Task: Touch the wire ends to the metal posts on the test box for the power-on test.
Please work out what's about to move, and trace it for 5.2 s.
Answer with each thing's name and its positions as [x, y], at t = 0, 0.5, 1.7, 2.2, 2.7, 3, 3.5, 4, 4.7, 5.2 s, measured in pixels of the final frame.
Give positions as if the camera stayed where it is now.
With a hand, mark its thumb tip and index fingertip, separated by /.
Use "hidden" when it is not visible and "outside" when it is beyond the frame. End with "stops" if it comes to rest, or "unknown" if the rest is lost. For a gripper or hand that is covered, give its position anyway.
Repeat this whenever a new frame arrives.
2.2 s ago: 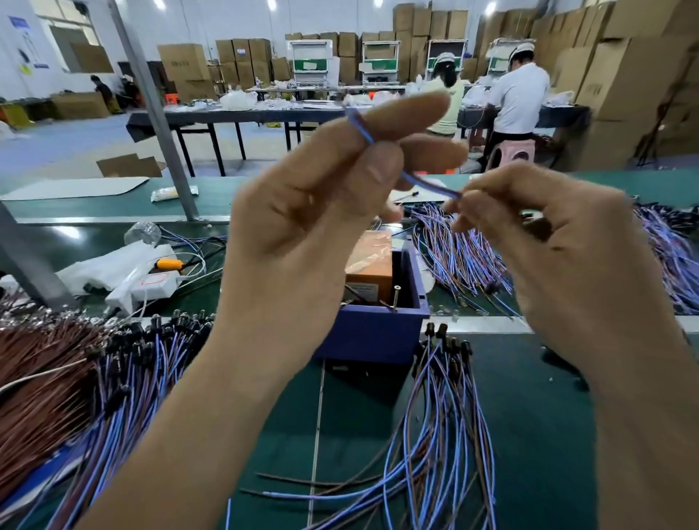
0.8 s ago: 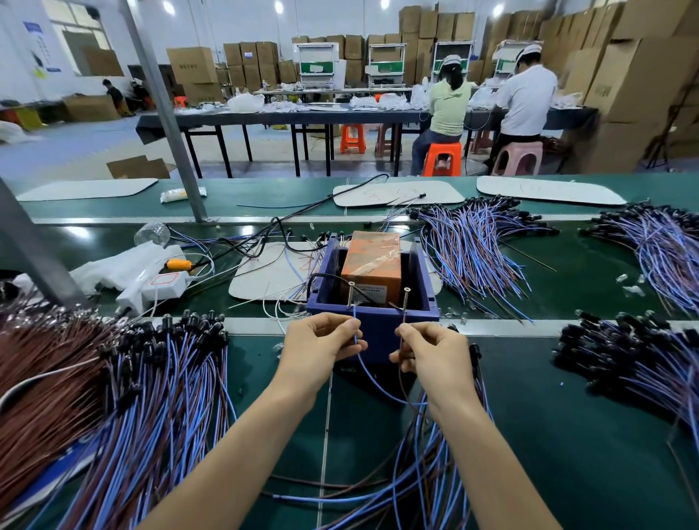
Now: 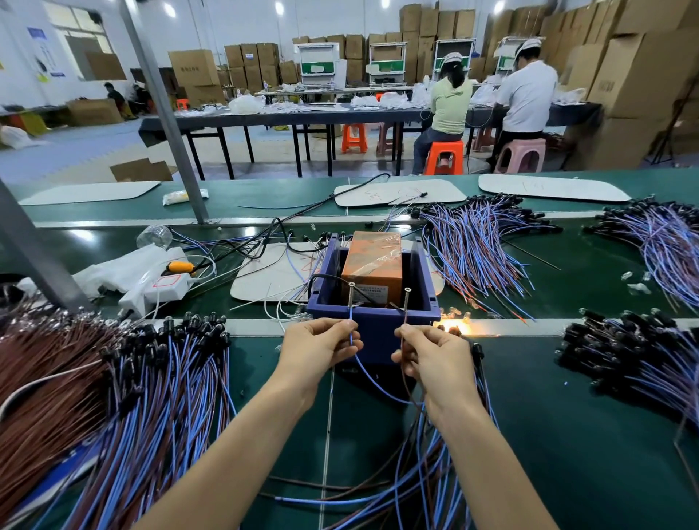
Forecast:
indicator lamp with blue and brown wires: hidden hidden hidden hidden [479, 320] [402, 324] [420, 279] [397, 358] [407, 444] [401, 428]
left hand: [353, 322]/[358, 328] [355, 332]/[362, 338] [209, 341]/[225, 320] unknown
right hand: [401, 326]/[393, 333] [390, 347]/[382, 355] [365, 419]/[354, 434] unknown

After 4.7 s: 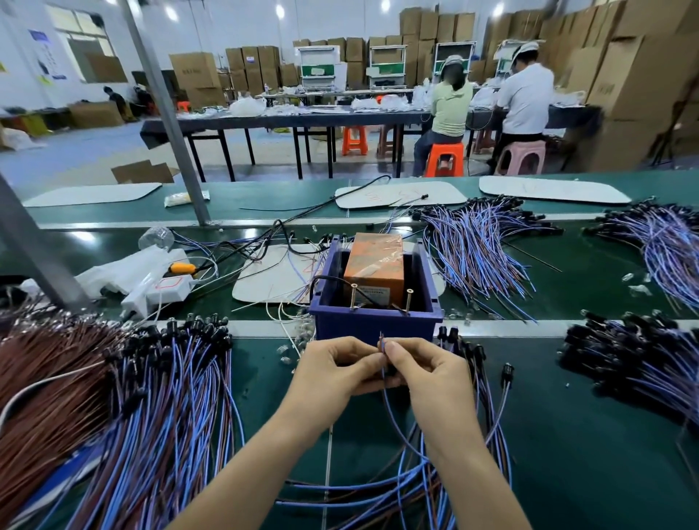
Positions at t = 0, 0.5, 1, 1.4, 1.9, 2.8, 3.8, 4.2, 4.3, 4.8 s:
indicator lamp with blue and brown wires: [410, 445] [403, 429] [407, 428] [409, 429] [395, 464] [463, 450] hidden hidden hidden hidden
indicator lamp with blue and brown wires: hidden hidden hidden hidden hidden hidden hidden [311, 416] [301, 450] [372, 382]
left hand: [384, 357]/[390, 361] [377, 342]/[381, 340] [355, 322]/[363, 333] [353, 325]/[360, 333] [349, 351]/[361, 360] [200, 377]/[214, 355] [318, 333]/[359, 307] outside unknown
right hand: [384, 343]/[374, 345] [377, 350]/[374, 343] [397, 344]/[403, 340] [397, 343]/[395, 333] [406, 344]/[402, 340] [465, 362]/[458, 350] [321, 368]/[275, 404] [295, 392]/[265, 410] [277, 421]/[248, 434] [367, 384]/[347, 409]

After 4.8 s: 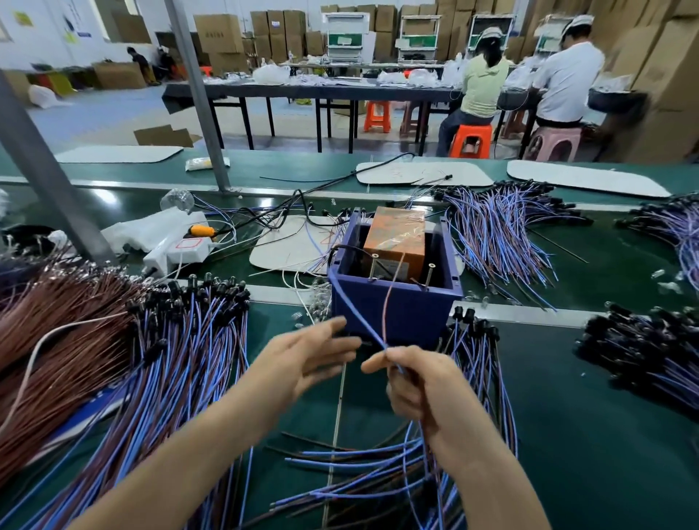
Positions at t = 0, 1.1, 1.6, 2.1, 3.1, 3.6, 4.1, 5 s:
indicator lamp with blue and brown wires: [388, 350] [405, 338] hidden hidden [404, 402] [402, 389] [404, 392] [410, 384]
left hand: [330, 329]/[350, 323] [322, 232]/[341, 223] unknown
right hand: [382, 352]/[361, 374] [517, 258]/[494, 257] unknown

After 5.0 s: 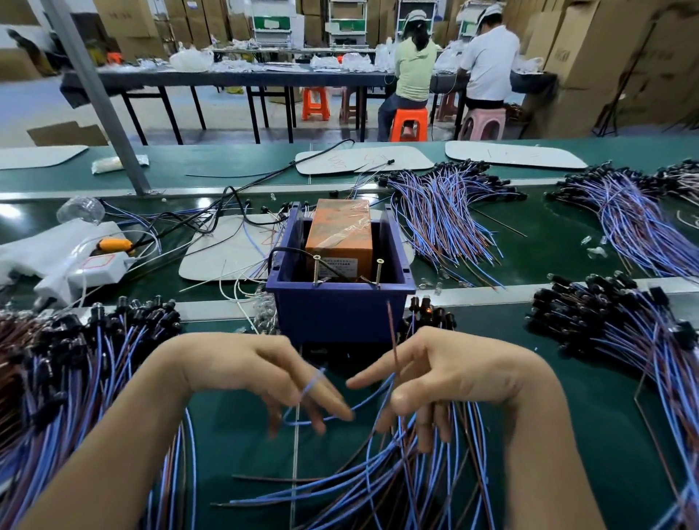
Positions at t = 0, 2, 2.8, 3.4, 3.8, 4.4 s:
indicator lamp with blue and brown wires: hidden [432, 331] [389, 396] [394, 411] [354, 464] [319, 491]
left hand: [313, 388]/[346, 403] [375, 453]/[403, 461] [338, 283]/[357, 291] [337, 296]/[359, 309] [313, 301]/[327, 338] [310, 303]/[318, 344]
right hand: [377, 407]/[349, 389] [457, 230]/[418, 221] [328, 356]/[326, 353] [386, 295]/[380, 310] [393, 297]/[386, 319] [414, 454]/[411, 471]

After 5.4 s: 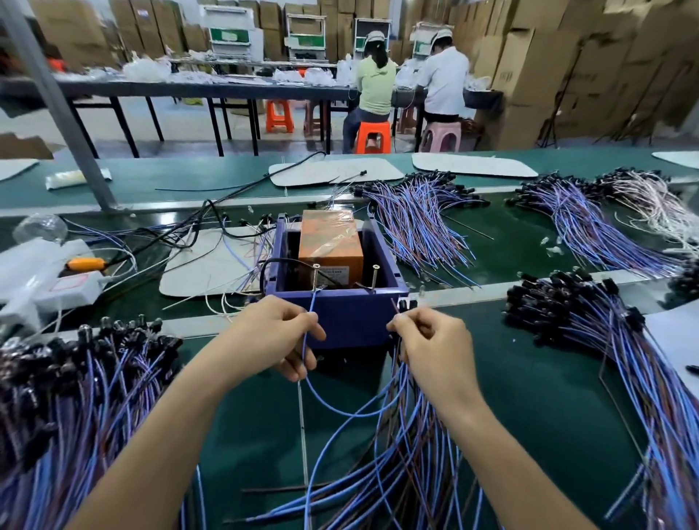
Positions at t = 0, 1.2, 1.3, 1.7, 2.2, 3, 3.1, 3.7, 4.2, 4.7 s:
indicator lamp with blue and brown wires: [366, 414] [359, 419] [363, 431] [372, 441] [357, 441] hidden hidden hidden hidden hidden
indicator lamp with blue and brown wires: hidden hidden hidden hidden hidden [341, 305] [345, 285] [355, 284] [349, 400] [320, 421]
left hand: [312, 312]/[323, 339] [311, 328]/[326, 351] [303, 364]/[333, 386] [226, 376]/[262, 392] [187, 382]/[193, 358] [317, 396]/[346, 380] [330, 428]/[356, 395] [323, 290]/[344, 275] [332, 300]/[353, 309] [343, 311]/[358, 319]
right hand: [397, 316]/[388, 332] [370, 301]/[351, 325] [370, 300]/[342, 345] [404, 341]/[415, 343] [370, 332]/[373, 348] [340, 269]/[298, 270] [353, 268]/[315, 241] [348, 287]/[310, 284] [330, 306]/[324, 322] [357, 290]/[354, 297]

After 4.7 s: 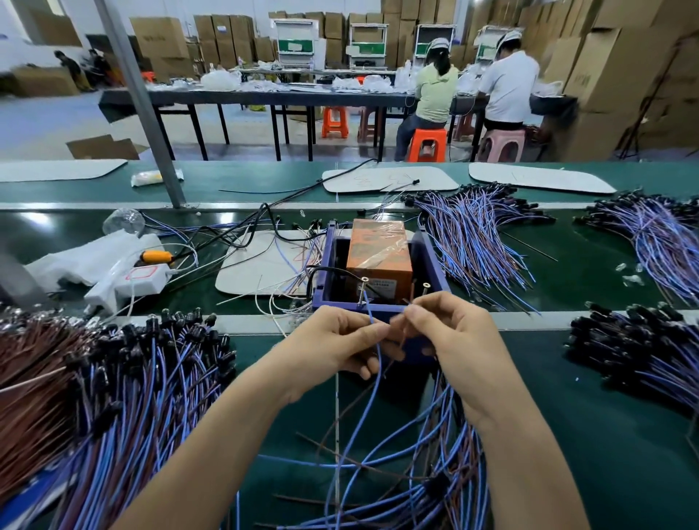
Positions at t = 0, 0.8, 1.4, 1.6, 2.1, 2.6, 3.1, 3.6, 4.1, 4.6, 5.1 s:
indicator lamp with blue and brown wires: [355, 437] [320, 454] [309, 471] [312, 474] [396, 335] [401, 298] [479, 407] [467, 439] hidden hidden hidden
indicator lamp with blue and brown wires: hidden hidden hidden hidden hidden hidden hidden hidden [242, 376] [351, 301] [477, 370]
left hand: [388, 328]/[404, 338] [360, 321]/[380, 349] [418, 354]/[413, 377] [373, 310]/[388, 336] [317, 258]/[338, 243] [294, 240]/[318, 219] [319, 367]/[374, 357] [233, 362]/[235, 358] [293, 301]/[293, 284] [435, 406]/[447, 390] [423, 445]/[419, 433]
right hand: [404, 308]/[401, 315] [426, 322]/[423, 333] [407, 325]/[397, 329] [421, 353]/[429, 364] [416, 447]/[428, 446] [466, 319]/[401, 386] [500, 330]/[496, 353] [476, 371]/[460, 356] [459, 344]/[445, 350] [385, 311]/[351, 303] [493, 263]/[461, 267]

